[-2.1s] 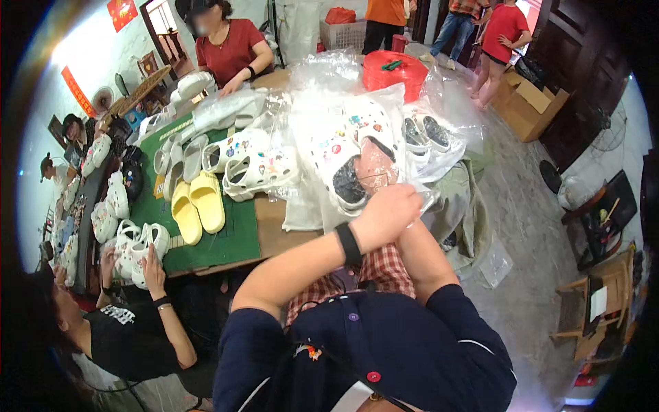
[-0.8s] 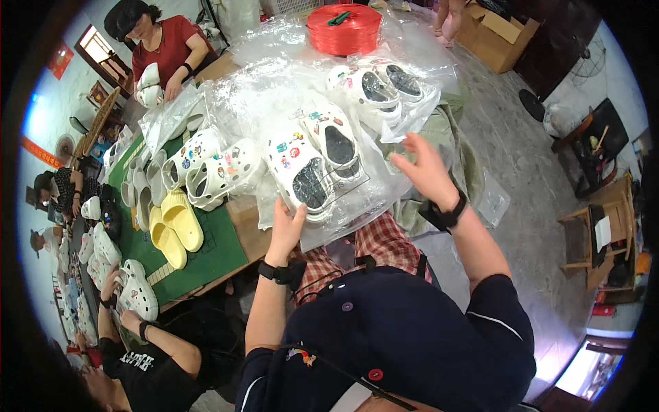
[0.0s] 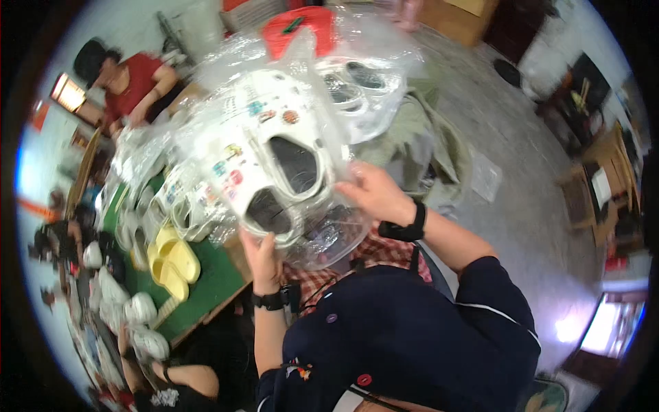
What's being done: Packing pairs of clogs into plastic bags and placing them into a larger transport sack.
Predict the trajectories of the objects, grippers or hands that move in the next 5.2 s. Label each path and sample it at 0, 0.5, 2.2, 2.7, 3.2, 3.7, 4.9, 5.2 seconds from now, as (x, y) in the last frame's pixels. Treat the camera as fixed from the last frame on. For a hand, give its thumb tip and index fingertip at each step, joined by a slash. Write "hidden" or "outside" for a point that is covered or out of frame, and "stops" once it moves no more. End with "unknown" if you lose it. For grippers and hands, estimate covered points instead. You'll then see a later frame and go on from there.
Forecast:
bagged pair of white clogs: (266, 154) (396, 174) hidden hidden hidden hidden hidden hidden
shiny clear plastic bag: (226, 143) (226, 143) (226, 143) (226, 143) (227, 162) (239, 145) (248, 135) (242, 172)
left hand: (270, 232)/(250, 211) (327, 211)/(304, 169) (289, 214)/(260, 202) (273, 207)/(243, 194) (204, 194)/(187, 195) (204, 148)/(202, 156) (201, 168)/(198, 163) (181, 167)/(206, 163)
right hand: (338, 189)/(338, 174) (436, 197)/(418, 192) (426, 158)/(422, 164) (300, 170)/(310, 138) (258, 108)/(260, 105) (276, 121)/(290, 109) (299, 70)/(293, 68) (285, 123)/(285, 119)

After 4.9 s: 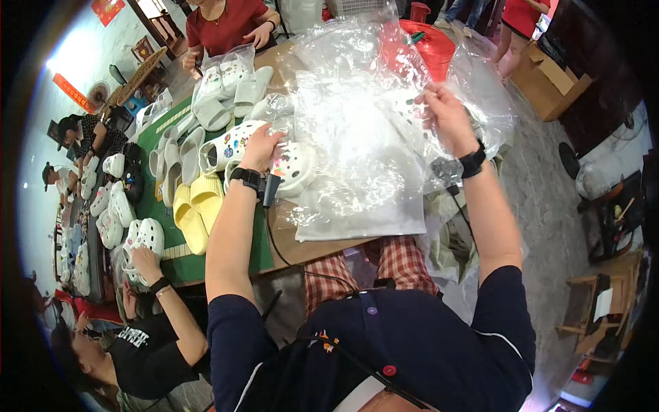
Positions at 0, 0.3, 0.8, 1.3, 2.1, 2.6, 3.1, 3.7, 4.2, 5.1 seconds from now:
shiny clear plastic bag: (355, 129) (330, 158) (330, 170) (331, 177) (345, 188) (349, 196) (348, 198) (338, 53) (346, 57) (344, 51)
left hand: (279, 132)/(276, 125) (262, 122)/(289, 130) (276, 144)/(279, 144) (274, 149)/(277, 148) (279, 176)/(278, 176) (289, 175)/(285, 173) (293, 201)/(299, 194) (280, 34)/(286, 26) (309, 63)/(309, 66) (375, 97)/(377, 82)
right hand: (427, 94)/(420, 87) (385, 131)/(383, 127) (390, 180)/(382, 174) (381, 204)/(380, 207) (424, 218)/(421, 219) (423, 210)/(417, 213) (406, 220)/(409, 225) (397, 60)/(401, 67) (388, 69)/(389, 74) (390, 49)/(404, 32)

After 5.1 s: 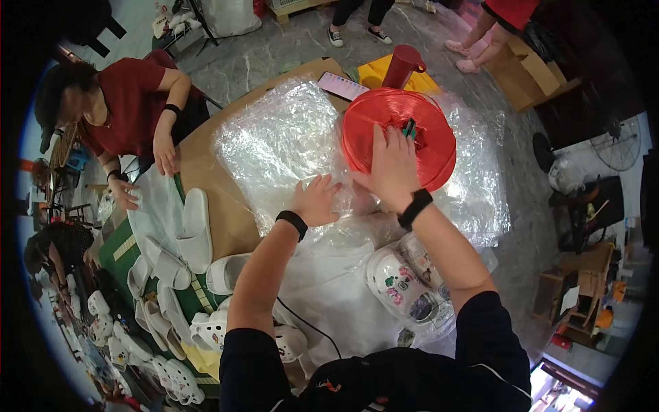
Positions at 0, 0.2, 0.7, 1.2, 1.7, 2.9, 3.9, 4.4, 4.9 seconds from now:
left hand: (337, 220)/(335, 184) (341, 217)/(335, 181) (339, 198)/(336, 163) (345, 192)/(335, 153) (349, 192)/(333, 162) (320, 218)/(309, 181) (452, 307)/(464, 274) outside (246, 371)/(234, 367)
right hand: (355, 172)/(375, 132) (365, 176)/(380, 127) (387, 155)/(401, 111) (377, 160)/(388, 117) (361, 165)/(367, 124) (474, 188)/(483, 171) (487, 219)/(497, 203) (393, 347)/(396, 339) (344, 361)/(338, 356)

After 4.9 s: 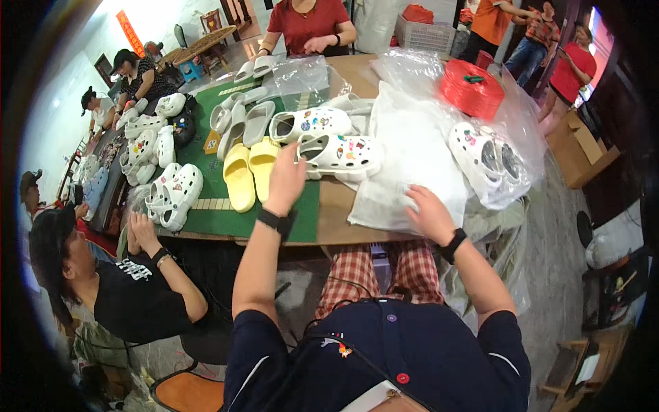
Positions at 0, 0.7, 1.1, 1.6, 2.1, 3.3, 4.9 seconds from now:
white clog with charms: (340, 157) (341, 148) (405, 177) (416, 192) (412, 184) hidden hidden
white clog with charms: (311, 124) (306, 117) (358, 168) (377, 189) (375, 189) hidden hidden
frosted plastic shoe bag: (407, 160) (407, 160) (407, 160) (407, 160) (407, 160) (410, 168) (405, 77)
left hand: (304, 161)/(299, 146) (301, 119)/(288, 125) (365, 182)/(367, 170) (378, 186)/(384, 182) (357, 195)/(366, 192) (406, 240)/(419, 219) (382, 64)/(389, 60)
right hand: (408, 209)/(407, 194) (328, 176)/(326, 173) (427, 200)/(427, 200) (421, 207)/(423, 203) (390, 205)/(399, 205) unknown

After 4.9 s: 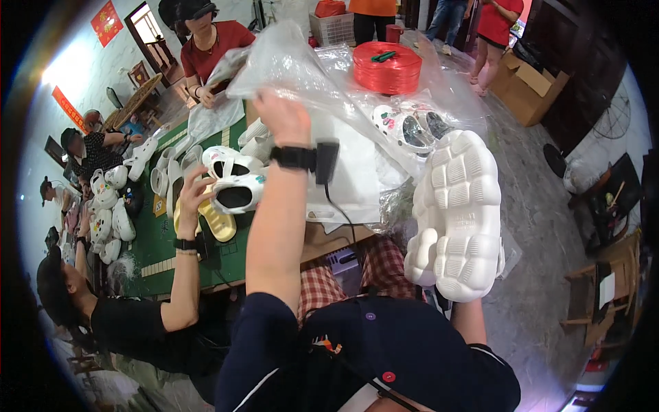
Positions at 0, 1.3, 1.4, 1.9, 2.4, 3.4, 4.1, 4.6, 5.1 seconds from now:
white clog with charms: hidden (404, 248) (406, 248) (406, 206) (405, 200) (394, 189) (387, 195) (388, 189) (385, 203)
white clog with charms: hidden (428, 207) (431, 207) (391, 250) (387, 243) (363, 223) (350, 221) (358, 228) (350, 240)
frosted plastic shoe bag: (304, 82) (314, 156) (317, 153) (313, 153) (308, 157) (326, 139) (328, 141) (328, 151) (318, 148)
left hand: (263, 85)/(270, 78) (346, 183)/(346, 180) (354, 177)/(353, 177) (345, 180)/(346, 179) (344, 201)/(349, 195) (312, 194)/(310, 178) (316, 222)/(314, 219) (341, 213)/(340, 197) (384, 157)/(373, 153)

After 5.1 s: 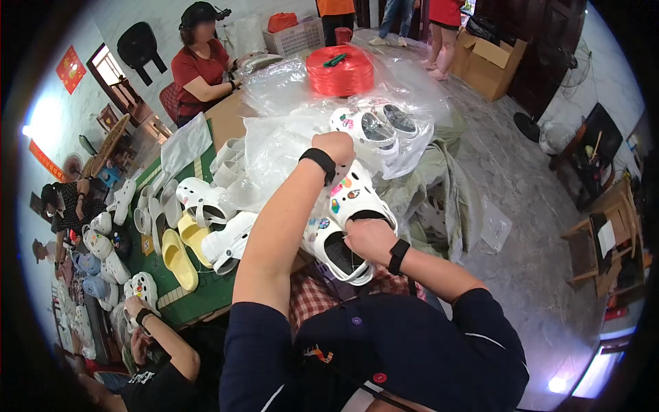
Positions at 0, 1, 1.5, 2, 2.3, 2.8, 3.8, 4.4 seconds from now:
white clog with charms: (360, 201) (344, 154) (353, 131) (342, 160) (335, 178) (323, 211) (348, 139) (340, 174)
white clog with charms: (333, 242) (301, 187) (328, 164) (337, 168) (337, 174) (354, 156) (306, 171) (308, 205)
frosted plastic shoe bag: (288, 160) (289, 132) (310, 110) (305, 112) (303, 116) (320, 114) (312, 152) (313, 182)
left hand: (353, 157)/(341, 156) (321, 193)/(320, 185) (299, 209)/(284, 187) (317, 200)/(309, 188) (308, 191)/(297, 181) (297, 204)/(292, 198) (311, 240)/(292, 225) (328, 244)/(322, 224)
right hand: (349, 236)/(355, 233) (337, 192)/(346, 191) (357, 179)/(352, 171) (371, 163)/(337, 173) (362, 173)/(339, 179) (358, 177)/(335, 175) (331, 181)/(336, 176) (331, 212)/(342, 187)

